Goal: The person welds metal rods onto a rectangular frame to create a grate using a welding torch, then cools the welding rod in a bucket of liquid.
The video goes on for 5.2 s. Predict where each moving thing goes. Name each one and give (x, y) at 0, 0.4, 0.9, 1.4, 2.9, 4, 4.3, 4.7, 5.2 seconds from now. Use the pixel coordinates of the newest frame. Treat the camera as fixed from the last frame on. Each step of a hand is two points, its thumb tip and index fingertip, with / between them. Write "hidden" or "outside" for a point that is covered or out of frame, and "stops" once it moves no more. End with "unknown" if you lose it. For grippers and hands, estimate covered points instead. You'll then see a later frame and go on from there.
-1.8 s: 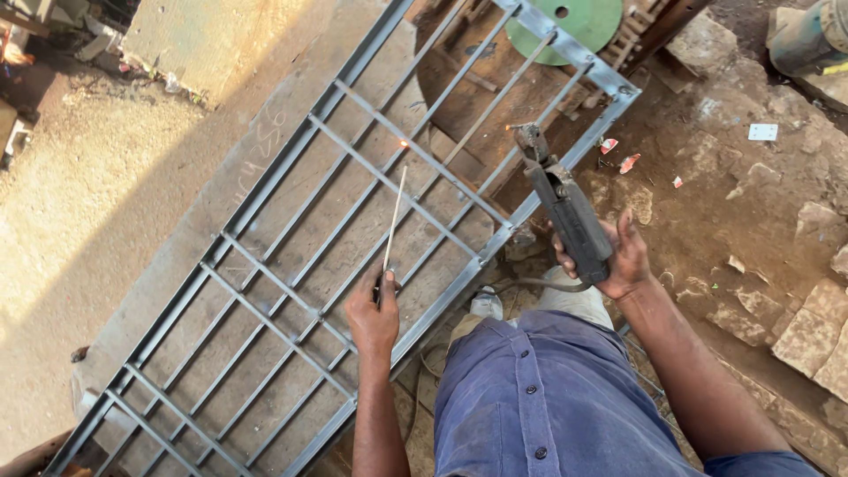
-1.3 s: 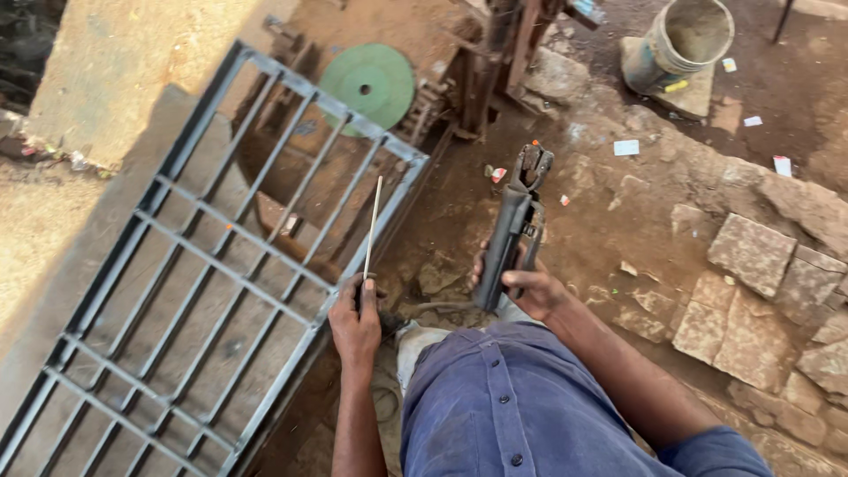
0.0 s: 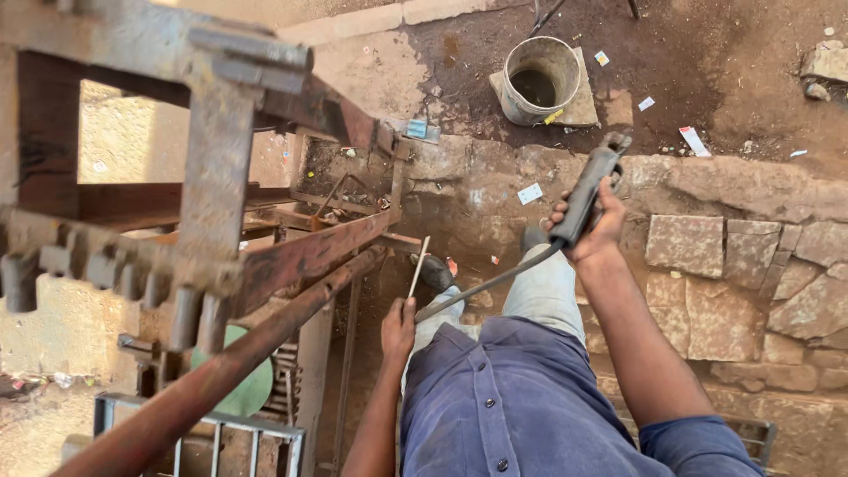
black electrode holder with cable: (588, 192) (513, 176) (460, 136) (457, 145) (451, 157) (462, 170) (467, 171) (459, 172) (462, 146)
single welding rod: (417, 272) (410, 256) (462, 192) (458, 175) (443, 211) (452, 228) (452, 235) (446, 227) (443, 212)
dirty plastic bucket: (539, 81) (539, 81) (539, 81) (539, 81) (433, 89) (442, 80) (432, 69) (419, 66) (430, 68)
left hand: (410, 298)/(409, 310) (413, 268)/(407, 282) (456, 207)/(454, 211) (455, 184)/(454, 188) (447, 208)/(447, 209) (453, 236)/(453, 242) (456, 237)/(453, 245) (452, 230)/(449, 238) (448, 216)/(448, 224)
right hand: (611, 178)/(569, 194) (506, 165)/(505, 185) (519, 138)/(517, 134) (503, 127)/(512, 106) (468, 144)/(471, 133) (480, 151)/(488, 134) (474, 149)/(481, 126) (465, 157)/(469, 134) (488, 136)/(497, 115)

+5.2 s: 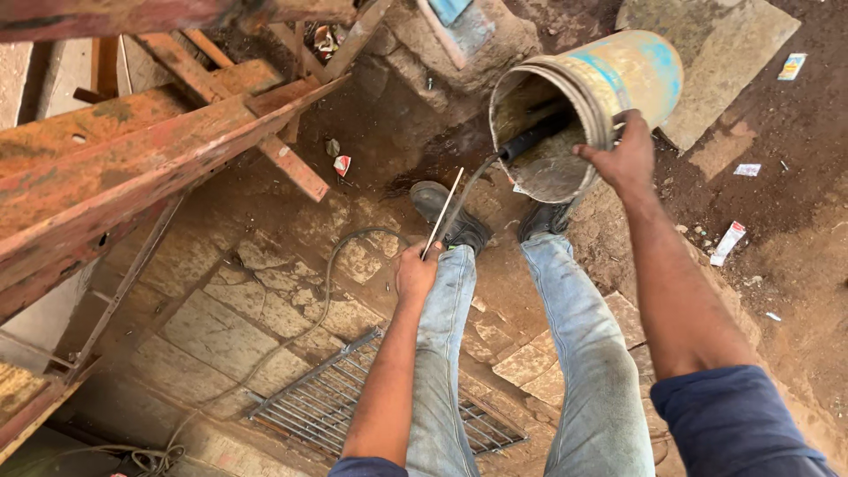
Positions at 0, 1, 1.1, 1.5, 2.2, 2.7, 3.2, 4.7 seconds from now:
black electrode holder with cable: (533, 136) (577, 121) (585, 130) (621, 134) (576, 189) (528, 132) (408, 228) outside
single welding rod: (437, 225) (540, 221) (558, 226) (583, 242) (479, 335) (446, 313) (373, 320) outside
dirty plastic bucket: (583, 113) (628, 115) (640, 123) (671, 96) (671, 96) (671, 96) (671, 96) hidden
left hand: (437, 243)/(432, 243) (529, 241)/(525, 229) (555, 243)/(551, 229) (580, 252)/(576, 243) (470, 351)/(475, 333) (437, 337)/(434, 320) (410, 354)/(418, 333) outside
right hand: (574, 151)/(618, 123) (663, 155)/(675, 131) (664, 164)/(684, 144) (614, 225)/(607, 222) (622, 180)/(559, 178) (571, 131)/(504, 136) (427, 288)/(417, 226) outside

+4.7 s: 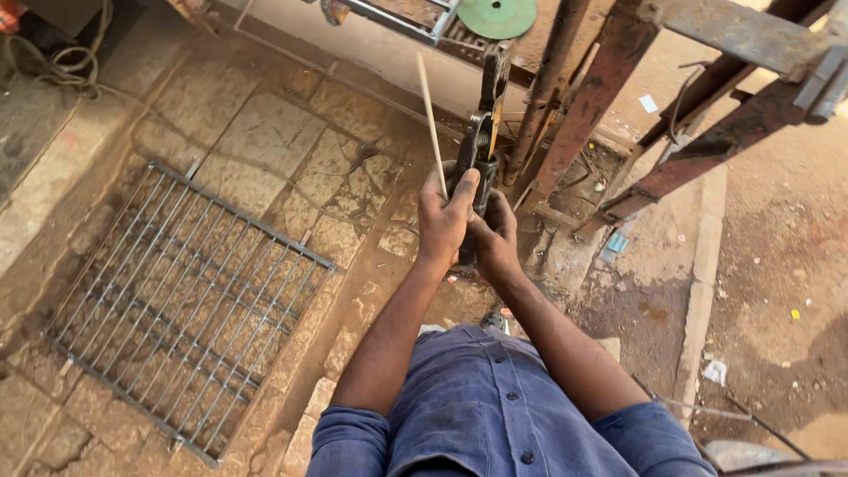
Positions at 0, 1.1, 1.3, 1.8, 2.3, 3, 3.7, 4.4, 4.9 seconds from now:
black electrode holder with cable: (481, 152) (483, 171) (481, 173) (413, 168) (391, 168) (441, 161) (393, 168) (446, 168) (447, 162)
single welding rod: (435, 139) (427, 152) (436, 160) (348, 206) (317, 208) (408, 144) (346, 220) (428, 253) (420, 198)
left hand: (471, 172)/(466, 170) (447, 179)/(456, 199) (449, 190)/(457, 203) (378, 210)/(403, 216) (345, 207)/(377, 213) (412, 191)/(423, 206) (379, 222)/(382, 219) (416, 232)/(411, 220) (407, 210)/(421, 213)
right hand: (464, 212)/(472, 192) (486, 242)/(464, 226) (489, 231)/(467, 219) (446, 253)/(454, 218) (452, 261)/(457, 220) (458, 261)/(454, 229) (448, 272)/(461, 216) (458, 284)/(461, 189) (462, 257)/(449, 194)

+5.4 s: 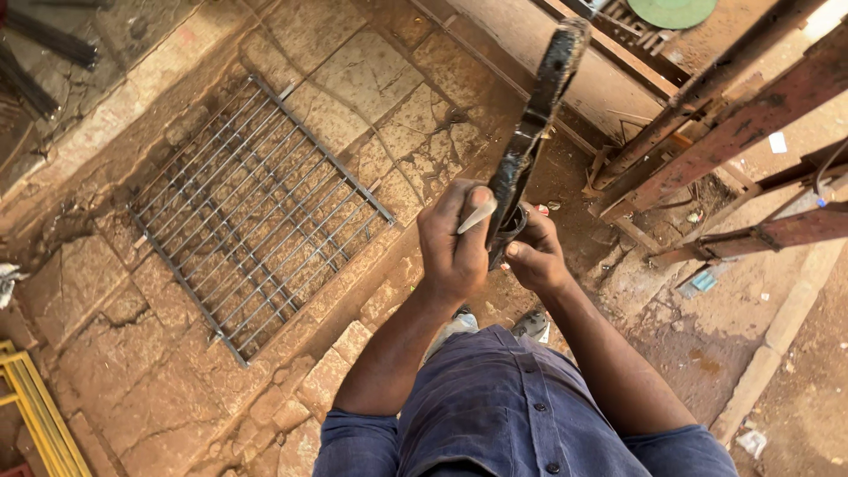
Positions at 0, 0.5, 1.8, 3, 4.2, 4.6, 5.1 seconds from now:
black electrode holder with cable: (530, 139) (517, 150) (622, 234) (626, 274) (497, 255) (483, 239) (472, 217)
single welding rod: (476, 217) (455, 198) (590, 257) (616, 232) (328, 225) (292, 229) (299, 242)
left hand: (483, 195)/(493, 203) (484, 187)/(496, 199) (597, 258)/(597, 228) (603, 251)/(597, 240) (282, 195)/(335, 243) (243, 204)/(304, 244) (239, 231)/(298, 258)
right hand: (513, 249)/(498, 216) (521, 233)/(494, 214) (632, 246)/(649, 220) (643, 281)/(613, 246) (489, 277)/(479, 260) (465, 256)/(468, 256) (460, 252)/(475, 229)

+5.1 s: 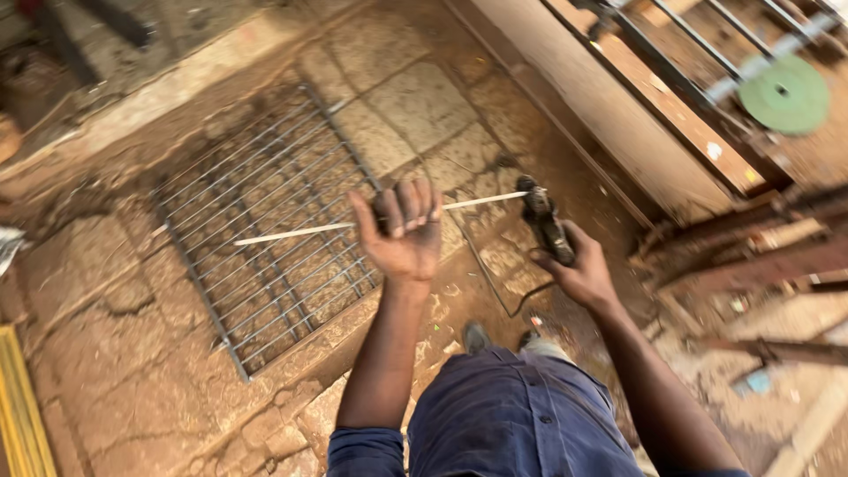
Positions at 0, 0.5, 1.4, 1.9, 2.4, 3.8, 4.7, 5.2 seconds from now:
black electrode holder with cable: (546, 223) (623, 193) (834, 125) (836, 201) (806, 208) outside outside outside
single welding rod: (382, 219) hidden hidden outside outside outside outside outside
left hand: (341, 194)/(392, 231) (362, 233)/(384, 208) (420, 138)/(427, 146) (510, 68)/(512, 76) (551, 44)/(553, 51) outside outside outside
right hand: (529, 256)/(545, 235) (647, 203)/(617, 188) outside/(816, 119) (817, 193)/(835, 202) (772, 189)/(813, 218) outside outside outside

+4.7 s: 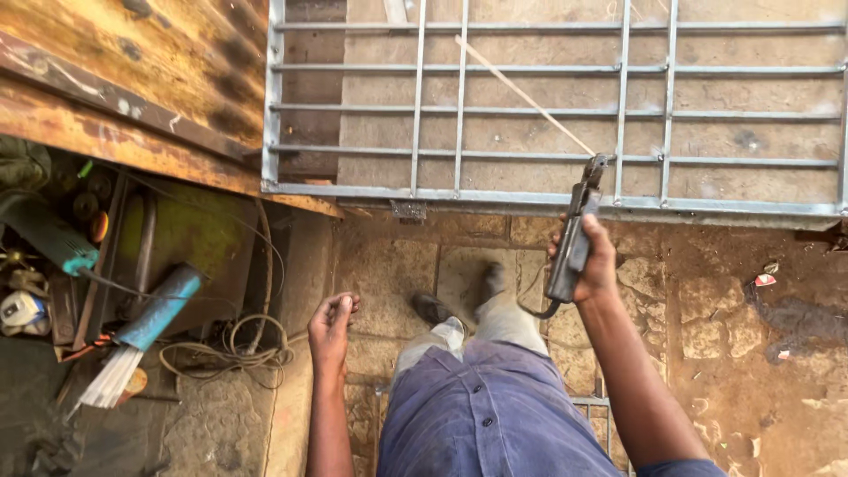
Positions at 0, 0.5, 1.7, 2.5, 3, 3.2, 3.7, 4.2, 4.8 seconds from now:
black electrode holder with cable: (578, 232) (537, 186) (551, 160) (555, 163) (598, 219) (616, 240) (623, 244) (631, 202) (606, 234)
single welding rod: (526, 97) (498, 63) (497, 46) (494, 50) hidden hidden hidden (593, 53) (572, 89)
left hand: (347, 298)/(350, 293) (345, 267)/(347, 262) (377, 203)/(351, 173) (286, 273)/(282, 276) (173, 332)/(186, 343) (182, 337)/(190, 342) (157, 362)/(171, 351) (122, 422)/(137, 396) (49, 412)/(56, 400)
right hand: (583, 218)/(564, 218) (529, 178)/(532, 181) (532, 165)/(546, 158) (537, 181)/(572, 159) (542, 164)/(564, 146) (540, 171)/(563, 154) (538, 180)/(558, 162) (609, 212)/(633, 199) (588, 240)/(606, 224)

